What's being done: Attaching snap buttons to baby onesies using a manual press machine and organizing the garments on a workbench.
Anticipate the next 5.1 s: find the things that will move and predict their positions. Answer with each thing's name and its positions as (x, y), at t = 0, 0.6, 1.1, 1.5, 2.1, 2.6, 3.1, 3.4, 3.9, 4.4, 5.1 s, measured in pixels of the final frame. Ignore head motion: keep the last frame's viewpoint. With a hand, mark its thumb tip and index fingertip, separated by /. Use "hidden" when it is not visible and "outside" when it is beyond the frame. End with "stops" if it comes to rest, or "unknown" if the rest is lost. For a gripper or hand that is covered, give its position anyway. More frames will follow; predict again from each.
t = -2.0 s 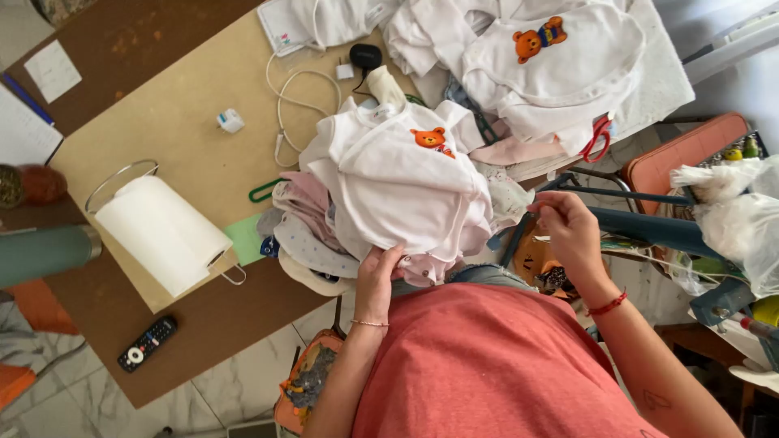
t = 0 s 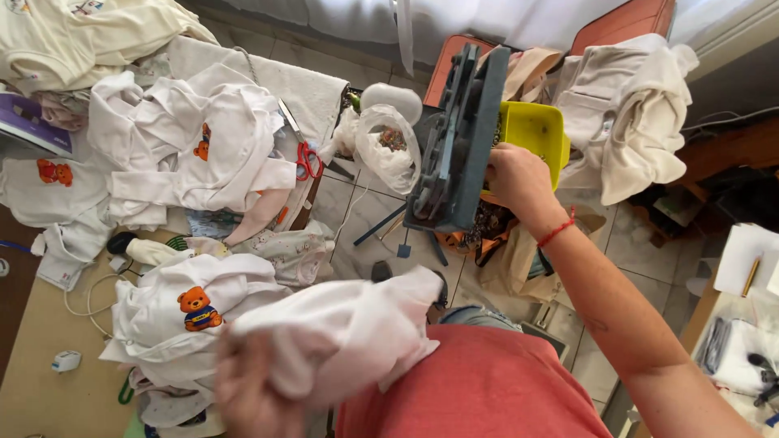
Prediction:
white onesie with orange and red bear: (341, 331) (385, 278) (379, 264) (385, 262) (390, 263) (385, 264) (380, 266) (381, 265) (387, 257) (414, 267) (415, 256)
left hand: (259, 345)/(244, 335) (381, 275)/(383, 276) (385, 271)/(388, 270) (389, 271)/(392, 269) (397, 275)/(398, 274) (394, 270)/(396, 267) (393, 273)/(396, 270) (395, 274)/(398, 270) (411, 291)/(412, 280) (412, 277)/(413, 274) (410, 236)/(414, 235)
right hand: (491, 170)/(491, 172) (497, 177)/(495, 181) (446, 211)/(443, 213) (441, 240)/(444, 220) (517, 161)/(519, 163) (452, 208)/(456, 212) (442, 215)/(448, 220) (440, 222)/(447, 229) (413, 301)/(409, 280) (436, 281)/(437, 267) (427, 231)/(430, 230)

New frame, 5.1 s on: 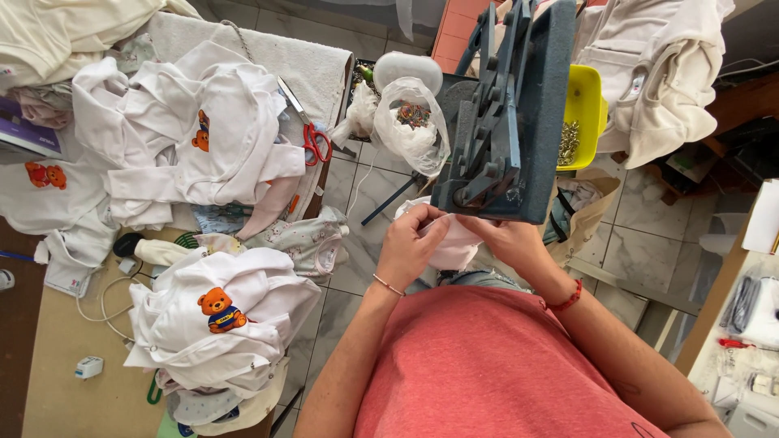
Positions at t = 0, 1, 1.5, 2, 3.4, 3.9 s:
white onesie with orange and red bear: (450, 241) (406, 190) (429, 227) (423, 224) (407, 241) (418, 244)
left hand: (446, 220)/(448, 219) (435, 203)/(431, 203) (433, 203)/(434, 203) (431, 236)/(431, 224) (448, 243)/(454, 242) (452, 240)/(457, 240)
right hand: (461, 213)/(462, 211) (463, 212)/(456, 210) (482, 206)/(464, 192) (453, 235)/(462, 226) (469, 201)/(461, 192) (549, 138)/(550, 134)

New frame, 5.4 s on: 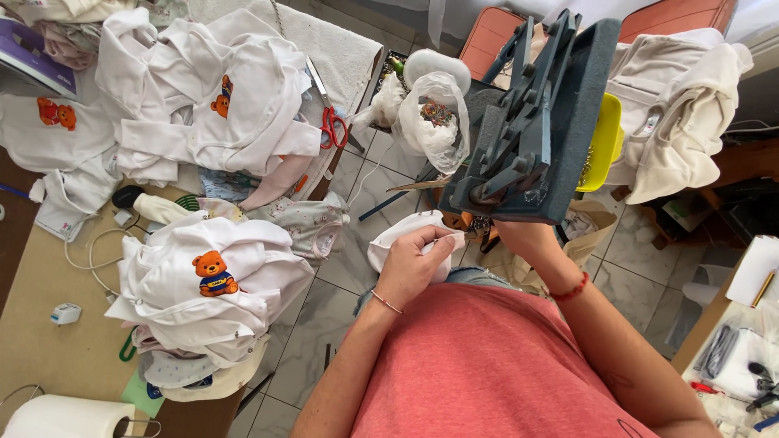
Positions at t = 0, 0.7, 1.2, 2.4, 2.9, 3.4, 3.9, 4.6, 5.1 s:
white onesie with orange and red bear: (409, 238) (444, 218) (436, 230) (377, 194) (360, 350) outside outside outside outside
left hand: (452, 237)/(460, 235) (448, 200)/(448, 199) (444, 199)/(444, 199) (434, 207)/(437, 208) (417, 311)/(420, 311) outside (168, 436)/(139, 392) outside/(99, 413) (31, 351)/(38, 353)
right hand: (493, 212)/(485, 204) (493, 207)/(476, 196) (474, 210)/(473, 202) (454, 214)/(454, 206) (433, 304)/(431, 277) (373, 369)/(351, 318) (193, 397)/(174, 411) (56, 426)/(31, 389) (149, 197)/(127, 173)

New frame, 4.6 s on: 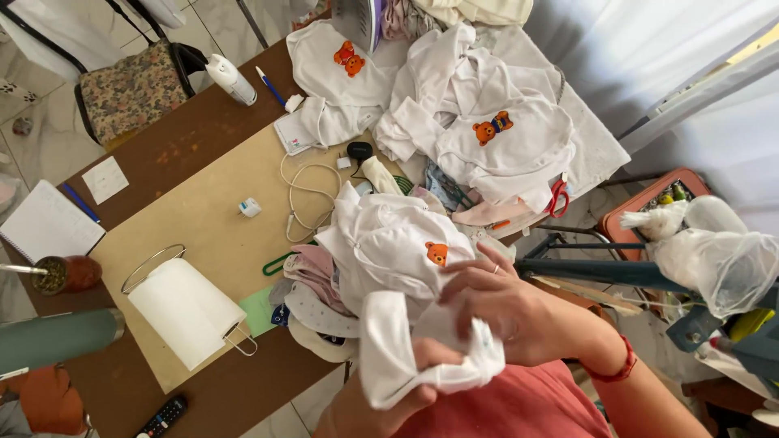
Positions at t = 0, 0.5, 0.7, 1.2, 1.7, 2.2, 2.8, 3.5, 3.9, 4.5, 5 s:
white onesie with orange and red bear: (408, 280) (427, 243) (379, 220) stops
white onesie with blue-shirted bear: (506, 136) (506, 136) (504, 137) (461, 189) (422, 282) (425, 279) (428, 279) (427, 284) (428, 286) (433, 289) (500, 272)
left hand: (430, 389)/(466, 358) (356, 256)/(317, 251) (382, 280)/(356, 255) (374, 217)/(420, 208) (367, 282)/(356, 265) (408, 250)/(394, 241) (397, 248)/(385, 277) (389, 262)/(377, 257) (376, 281)/(367, 272) (382, 283)/(381, 284) (403, 356)/(428, 355)
right hand: (465, 354)/(449, 309) (470, 185)/(468, 159) (478, 175)/(482, 173) (536, 211)/(521, 207) (462, 242)/(462, 220) (448, 245)/(447, 227) (452, 252)/(446, 238) (461, 256)/(470, 250) (485, 259)/(494, 257) (479, 281)/(482, 269) (590, 232)/(587, 225)

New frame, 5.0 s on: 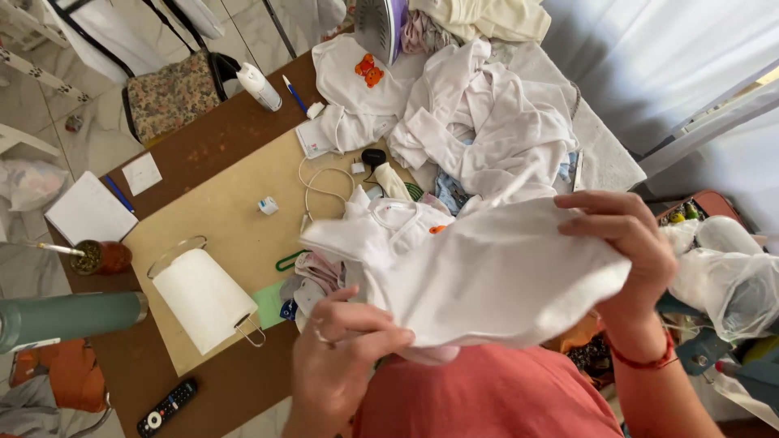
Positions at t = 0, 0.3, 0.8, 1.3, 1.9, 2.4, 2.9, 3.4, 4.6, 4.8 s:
white onesie with blue-shirted bear: (493, 277) (526, 273) (478, 321) (474, 326) (467, 323) (491, 314) (618, 407) outside outside outside
left hand: (382, 341)/(404, 342) (447, 337)/(467, 349) (464, 310)/(451, 305) (454, 307)/(443, 306) (443, 297)/(442, 297) (492, 310)/(490, 309) (615, 414)/(650, 417) outside outside outside
right hand: (569, 240)/(569, 233) (562, 299)/(551, 292) (504, 327)/(512, 330) (511, 339)/(527, 339) (527, 405)/(501, 357) (609, 413)/(642, 416) outside outside outside outside

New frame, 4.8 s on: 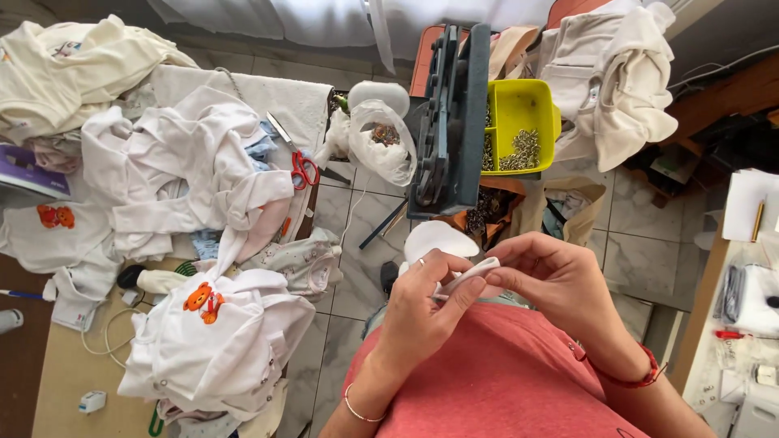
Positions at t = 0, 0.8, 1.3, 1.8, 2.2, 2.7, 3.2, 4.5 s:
white onesie with blue-shirted bear: (448, 258) (402, 256) (394, 267) (406, 270) (396, 276) (419, 252) (419, 256) (401, 264)
left hand: (478, 279)/(471, 275) (426, 277)/(425, 281) (421, 278)/(418, 282) (431, 282)/(429, 284) (435, 284)/(432, 279) (442, 269)/(439, 272) (444, 272)/(441, 274) (426, 271)/(427, 272)
right hand: (489, 274)/(490, 260) (486, 105)/(494, 115) (455, 163)/(460, 167) (438, 220)/(453, 225) (431, 210)/(453, 220) (497, 146)/(492, 144) (513, 133)/(517, 138) (416, 217)/(418, 200)

